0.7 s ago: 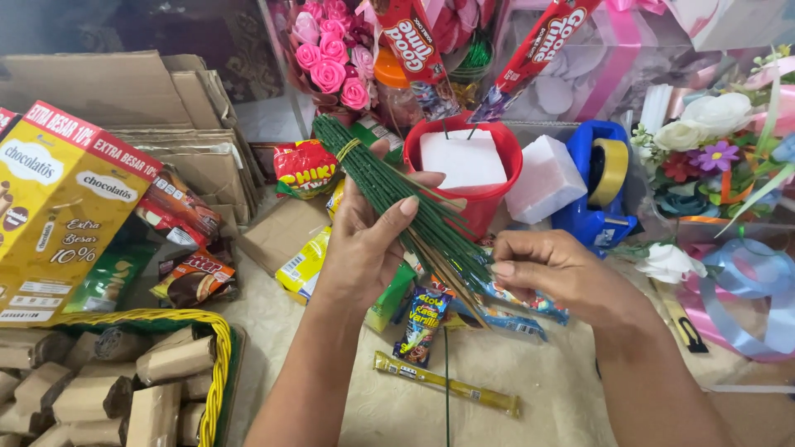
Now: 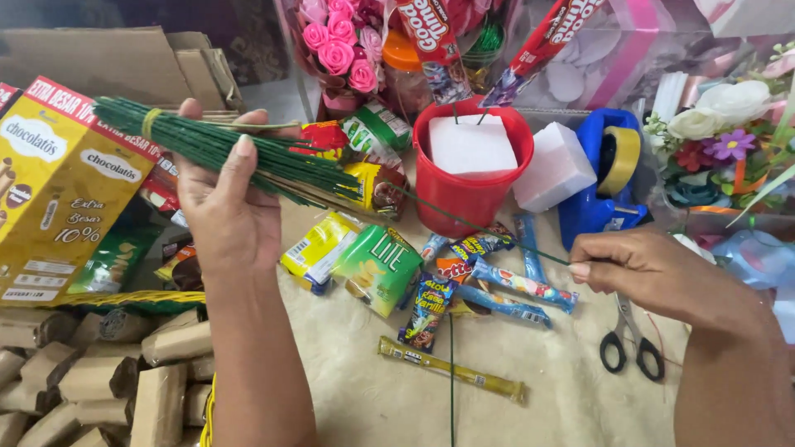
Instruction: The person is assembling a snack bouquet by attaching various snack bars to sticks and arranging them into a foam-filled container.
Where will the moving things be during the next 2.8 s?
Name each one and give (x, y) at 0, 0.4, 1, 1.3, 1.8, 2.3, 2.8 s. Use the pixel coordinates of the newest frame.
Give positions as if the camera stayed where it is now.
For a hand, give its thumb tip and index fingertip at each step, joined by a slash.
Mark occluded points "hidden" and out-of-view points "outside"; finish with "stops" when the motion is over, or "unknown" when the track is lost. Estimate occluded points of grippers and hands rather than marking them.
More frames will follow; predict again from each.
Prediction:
bundle of green sticks: (230, 151) (277, 155) (364, 174) (387, 176) (418, 185) (429, 198) (418, 198)
single green stick: (482, 226) (481, 280) (485, 287) (485, 287) (485, 287) (485, 287) hidden
single green stick: (451, 380) (451, 380) (462, 372) (518, 265) (508, 253) hidden hidden
left hand: (246, 143)/(198, 107) (300, 149)/(260, 103) (381, 168)/(348, 122) (407, 173)/(371, 126) (445, 188)/(407, 137) (448, 190)/(403, 148) (441, 190)/(399, 160)
right hand: (568, 268)/(597, 286) (561, 292)/(554, 287) (483, 372)/(492, 368) (561, 292)/(552, 285) (553, 282)/(555, 292) (534, 265)/(531, 272) (526, 251)/(512, 242)

